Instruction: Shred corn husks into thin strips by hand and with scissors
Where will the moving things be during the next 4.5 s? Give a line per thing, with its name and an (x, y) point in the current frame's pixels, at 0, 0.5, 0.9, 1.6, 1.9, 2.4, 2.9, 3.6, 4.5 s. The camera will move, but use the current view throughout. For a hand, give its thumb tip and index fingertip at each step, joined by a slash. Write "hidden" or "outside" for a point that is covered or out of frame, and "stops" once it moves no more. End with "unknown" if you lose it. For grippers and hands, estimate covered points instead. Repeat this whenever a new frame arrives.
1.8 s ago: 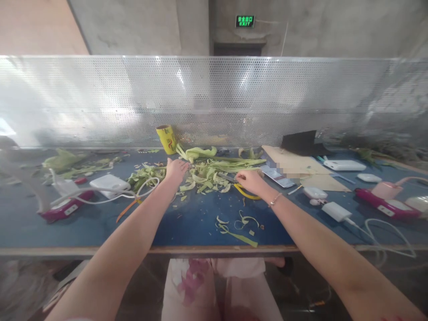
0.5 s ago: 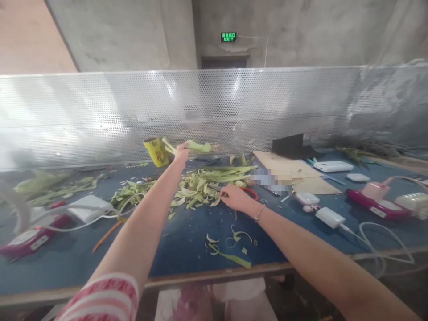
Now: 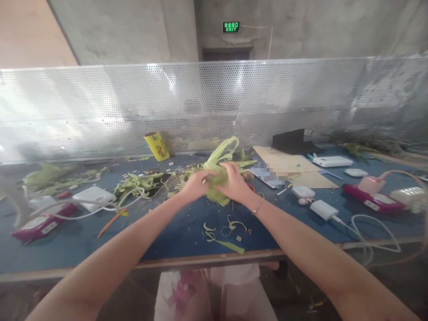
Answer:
bundle of green corn husks: (217, 169) (212, 176) (211, 176) (220, 171) (220, 173) (223, 179) (221, 182) (228, 178) (227, 179)
left hand: (206, 184)/(217, 176) (210, 180)/(206, 176) (208, 181)/(202, 177) (207, 186)/(208, 178) (208, 188)/(211, 180) (209, 193)/(216, 184) (208, 186)/(207, 178) (210, 194)/(213, 186) (221, 190)/(215, 180)
right hand: (215, 187)/(220, 165) (213, 196)/(212, 177) (211, 195)/(211, 179) (215, 187)/(213, 178) (221, 188)/(212, 177) (225, 186)/(215, 181) (220, 187)/(213, 186) (217, 192)/(218, 191) (224, 189)/(218, 187)

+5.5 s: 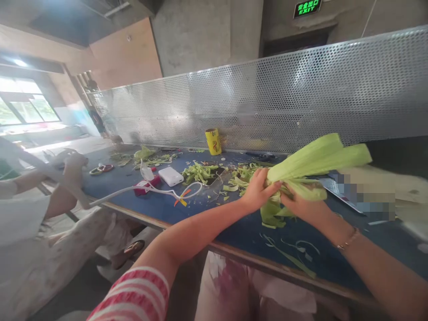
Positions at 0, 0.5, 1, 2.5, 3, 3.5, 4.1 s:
bundle of green corn husks: (301, 166) (299, 168) (285, 155) (252, 121) (259, 145) stops
broad corn husk leaf: (304, 192) (290, 195) (278, 186) hidden (287, 189) (276, 198) (274, 204)
left hand: (281, 181)/(276, 179) (276, 179)/(274, 182) (270, 169)/(272, 170) (252, 121)/(251, 128) (283, 167)/(281, 168) (267, 171)/(265, 173) (265, 180)/(273, 175)
right hand: (281, 191)/(274, 187) (275, 189)/(273, 196) (274, 180)/(273, 190) unknown

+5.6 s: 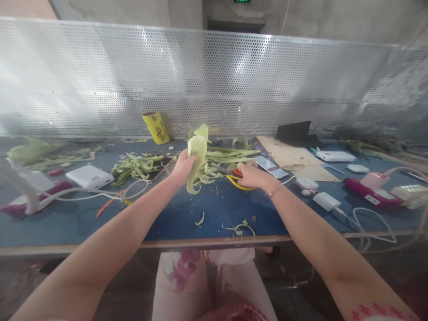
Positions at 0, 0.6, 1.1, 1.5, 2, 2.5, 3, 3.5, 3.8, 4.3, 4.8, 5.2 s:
broad corn husk leaf: (196, 160) (195, 166) (193, 169) (192, 171) (192, 177) (190, 178) (192, 175) (188, 174) (188, 172) (191, 178) (193, 183) (195, 181)
yellow and red handled scissors: (234, 177) (234, 172) (233, 168) (230, 170) (230, 170) (229, 171) (229, 170) (229, 170) (231, 169) (230, 171) (229, 172) (232, 167)
right hand: (240, 182)/(241, 177) (233, 176)/(240, 177) (227, 174)/(232, 171) (225, 176)/(232, 176) (223, 176)/(230, 178) (224, 178)/(237, 182) (224, 174)/(236, 181) (224, 174)/(238, 180) (227, 176)/(235, 179) (225, 179)/(235, 180) (223, 176)/(232, 181) (225, 170)/(235, 177)

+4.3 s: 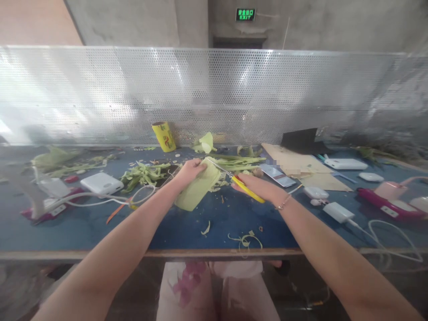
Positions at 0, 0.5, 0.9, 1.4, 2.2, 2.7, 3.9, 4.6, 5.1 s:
broad corn husk leaf: (198, 185) (200, 190) (201, 188) (217, 184) (191, 173) (190, 182) (194, 186) (193, 186) (191, 180)
yellow and red handled scissors: (237, 180) (236, 180) (239, 175) (242, 186) (245, 168) (242, 184) (242, 185) (242, 184) (245, 182)
left hand: (209, 165)/(205, 171) (214, 170)/(209, 174) (212, 169)/(212, 173) (216, 170)/(216, 167) (195, 157)/(194, 158) (199, 169)/(199, 172) (204, 173)/(205, 178) (203, 173)/(203, 178) (199, 166)/(200, 168)
right hand: (231, 186)/(241, 188) (230, 184)/(238, 189) (231, 178)/(242, 185) (240, 183)/(246, 184) (240, 175)/(248, 166) (237, 191)/(242, 180) (237, 192)/(244, 183) (239, 190)/(247, 186) (241, 190)/(247, 182)

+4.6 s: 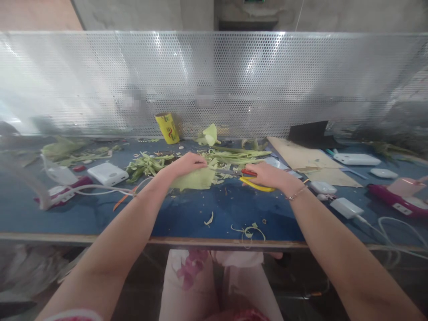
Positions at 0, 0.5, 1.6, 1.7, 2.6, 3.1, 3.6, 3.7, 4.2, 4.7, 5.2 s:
left hand: (206, 165)/(207, 170) (202, 157)/(203, 160) (205, 159)/(206, 160) (205, 159)/(207, 161) (205, 159)/(207, 161) (206, 160)/(208, 161) (205, 160)/(207, 161) (205, 158)/(206, 160) (204, 157)/(205, 158) (205, 158)/(207, 160) (206, 158)/(209, 159)

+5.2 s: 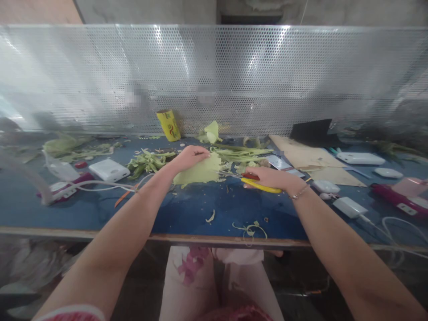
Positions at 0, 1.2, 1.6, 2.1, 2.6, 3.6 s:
broad corn husk leaf: (201, 170) (200, 170) (199, 160) (228, 172) (225, 177) (216, 174)
yellow and red handled scissors: (248, 179) (250, 179) (252, 174) (272, 174) stops
left hand: (208, 156)/(210, 156) (208, 156)/(209, 158) (200, 143)/(199, 149) (225, 156)/(226, 153) (230, 160)/(227, 161) (220, 156)/(219, 158)
right hand: (243, 188)/(250, 183) (246, 186)/(254, 182) (252, 177)/(260, 174) (233, 159)/(232, 155) (231, 161)/(233, 161) (238, 159)/(238, 163)

